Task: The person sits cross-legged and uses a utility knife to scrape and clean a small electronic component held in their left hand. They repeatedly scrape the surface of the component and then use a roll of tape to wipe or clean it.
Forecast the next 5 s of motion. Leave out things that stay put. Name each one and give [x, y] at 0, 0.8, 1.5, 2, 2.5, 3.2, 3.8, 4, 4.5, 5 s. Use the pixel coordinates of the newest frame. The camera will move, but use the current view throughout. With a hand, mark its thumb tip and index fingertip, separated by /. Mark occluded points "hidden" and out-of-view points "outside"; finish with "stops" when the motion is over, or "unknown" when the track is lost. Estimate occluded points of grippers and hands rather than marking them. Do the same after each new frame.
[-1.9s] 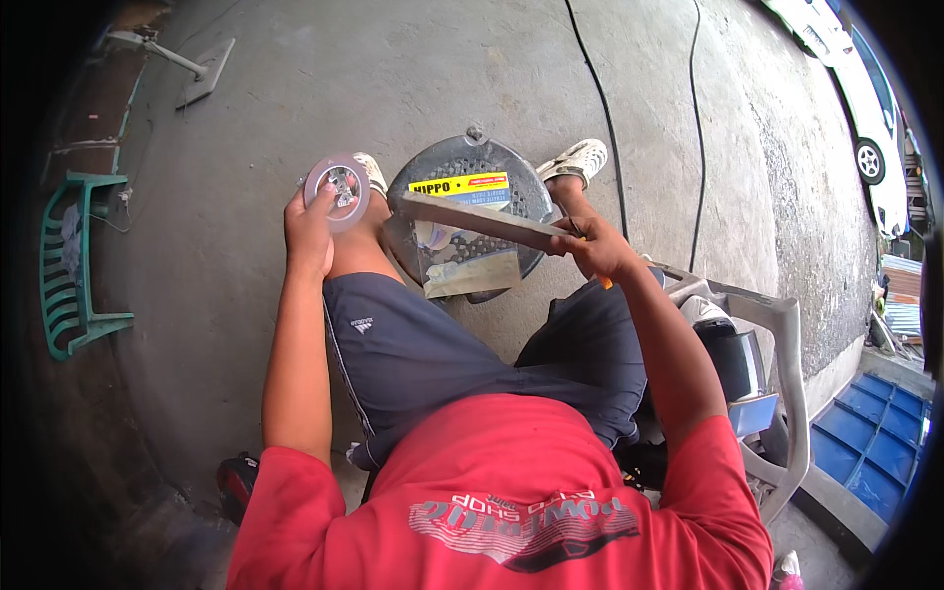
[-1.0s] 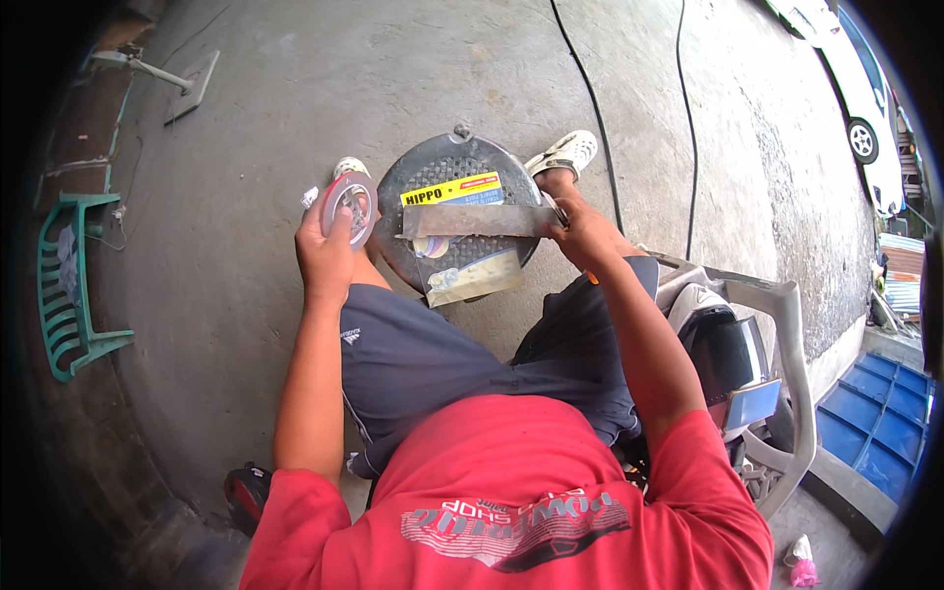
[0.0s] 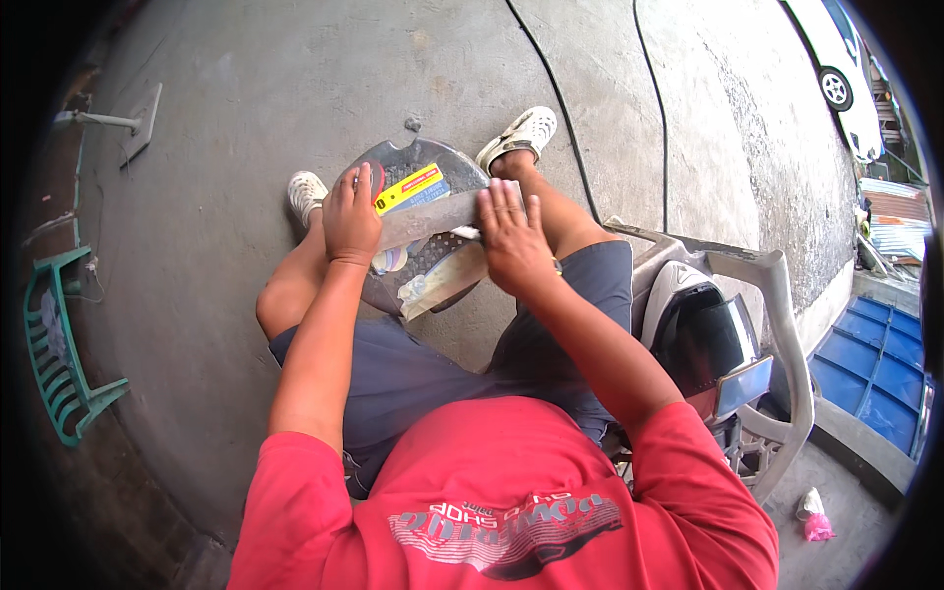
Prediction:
roll of dark red tape: [369, 181] [390, 189] stops
yellow and black utility knife: [549, 263] [522, 220] [521, 287] [500, 265] [484, 258] [465, 248] stops
small silver emblem-like component: hidden hidden [429, 236] [458, 232] stops
left hand: [363, 199]/[366, 165] [407, 205]/[407, 168] [441, 259]/[428, 203] [449, 243]/[453, 232] [450, 241]/[450, 231] [453, 243]/[448, 233] [461, 236]/[453, 233] [454, 232]/[450, 229] stops
right hand: [496, 234]/[489, 189] [529, 236]/[512, 199] [516, 291]/[507, 255] [506, 290]/[504, 252] [498, 294]/[489, 251] [479, 293]/[471, 248] stops

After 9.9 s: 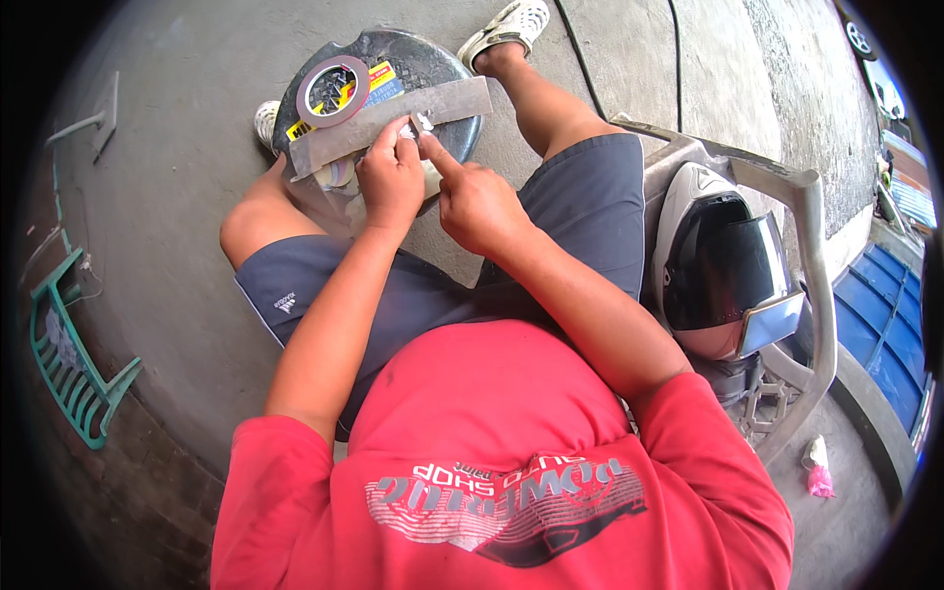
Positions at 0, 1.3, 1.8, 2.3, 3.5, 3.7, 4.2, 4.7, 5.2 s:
yellow and black utility knife: [422, 142] [424, 145] [507, 164] [514, 192] [425, 136] [419, 134] stops
small silver emblem-like component: [416, 125] [412, 129] [426, 157] [413, 179] [406, 117] stops
left hand: [404, 139]/[411, 123] [399, 139]/[407, 122] [400, 149]/[416, 141] [389, 169]/[408, 163] [407, 116]/[414, 130] [402, 115]/[410, 131] stops
right hand: [448, 194]/[431, 146] [451, 202]/[436, 148] [481, 167]/[471, 152] [488, 199]/[482, 191] [455, 188]/[434, 138] [453, 187]/[430, 139] [447, 184]/[428, 139] [445, 181]/[427, 131] [444, 172]/[424, 127]

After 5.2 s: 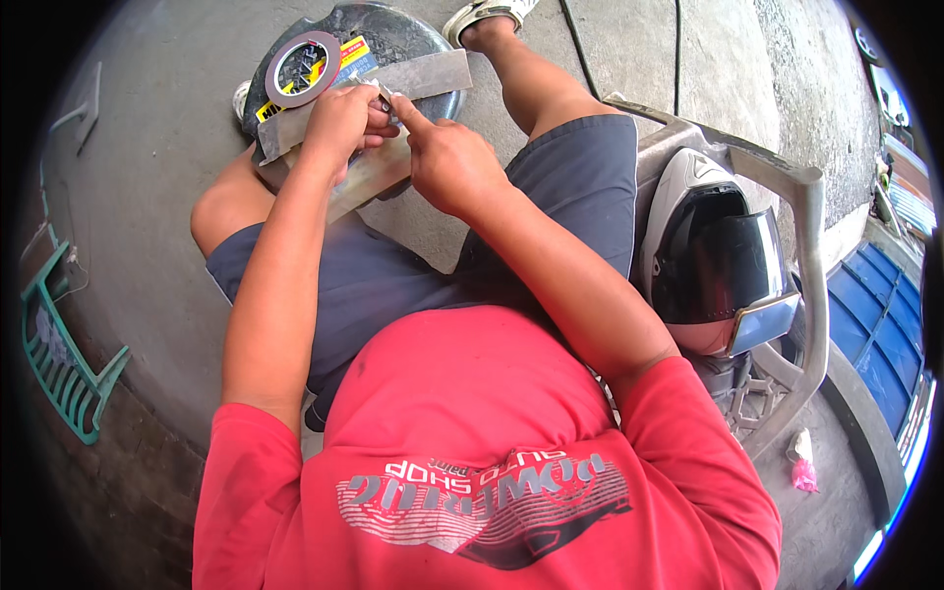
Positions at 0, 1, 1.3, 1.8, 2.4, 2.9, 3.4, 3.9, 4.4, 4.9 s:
yellow and black utility knife: [394, 105] [399, 109] [399, 105] [404, 114] [463, 111] [449, 109] [495, 93] [475, 104] [467, 115] [430, 138]
small silver emblem-like component: [378, 93] [380, 96] [378, 93] [384, 96] [373, 104] [375, 121] [382, 112] [392, 109] [384, 93] [390, 97]
left hand: [373, 90]/[384, 106] [376, 94]/[387, 108] [375, 90]/[389, 104] [378, 92]/[389, 107] [370, 106]/[387, 125] [375, 125]/[399, 145] [378, 115]/[405, 144] [401, 113]/[422, 131] [384, 114]/[408, 101] [389, 114]/[412, 105]
right hand: [422, 149]/[401, 102] [427, 154]/[405, 109] [429, 149]/[409, 103] [435, 159]/[412, 113] [414, 125]/[430, 115] [408, 123]/[416, 127] [453, 93]/[458, 112] [429, 112]/[434, 123] [439, 121]/[448, 96] [428, 150]/[413, 125]

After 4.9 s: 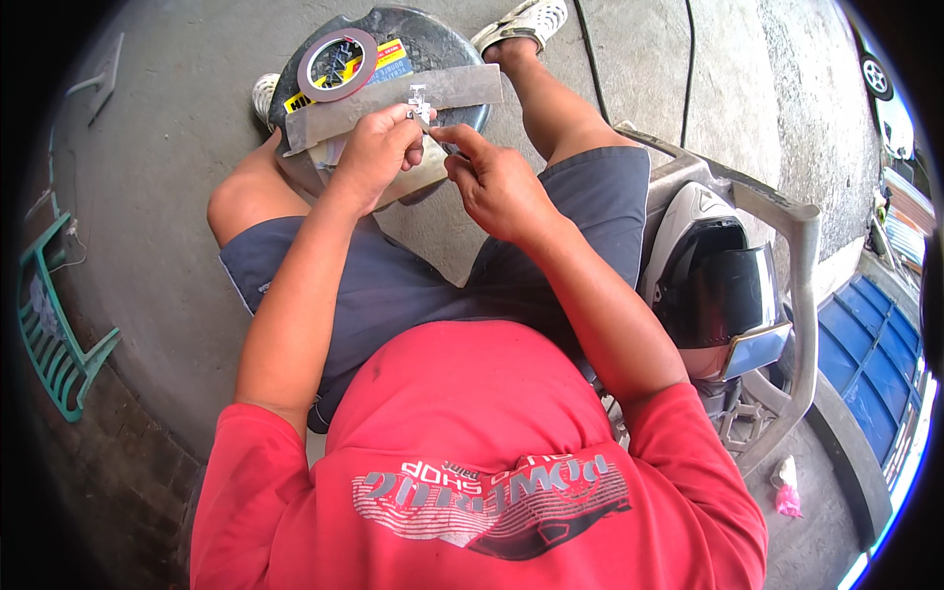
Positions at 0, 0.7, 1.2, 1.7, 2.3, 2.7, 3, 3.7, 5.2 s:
yellow and black utility knife: [456, 153] [449, 146] [442, 152] [443, 143] [435, 128] [433, 138] [434, 131] [426, 129] [424, 110]
left hand: [416, 125]/[439, 119] [423, 129]/[435, 137] [411, 125]/[421, 135] [424, 115]/[424, 128] [409, 113]/[399, 97] [411, 113]/[398, 99] [415, 113]/[404, 99] [419, 118]/[422, 108] [418, 99]/[415, 96]
right hand: [454, 164]/[441, 139] [449, 157]/[437, 138] [443, 161]/[432, 139] [441, 150]/[431, 130] [440, 143]/[433, 117] [435, 149]/[427, 123] [435, 144]/[430, 120] [431, 141]/[427, 120] [435, 119]/[430, 104]

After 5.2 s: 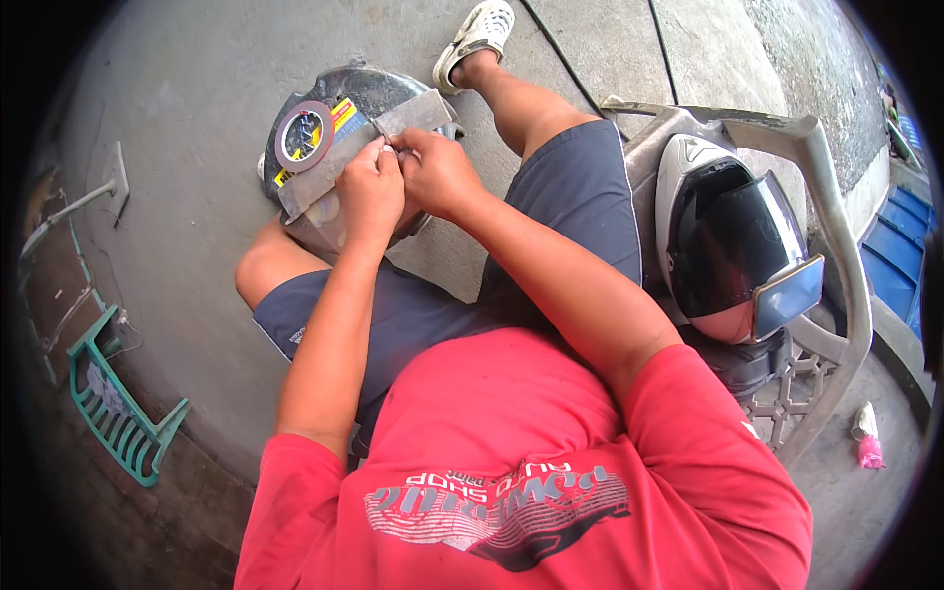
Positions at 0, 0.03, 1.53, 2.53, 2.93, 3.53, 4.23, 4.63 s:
right hand: [407, 155]/[401, 143] [407, 154]/[400, 141] [405, 169]/[397, 157] [404, 173]/[399, 162] [398, 158]/[395, 150] [405, 157]/[398, 141] [402, 163]/[396, 147] [407, 174]/[405, 157]

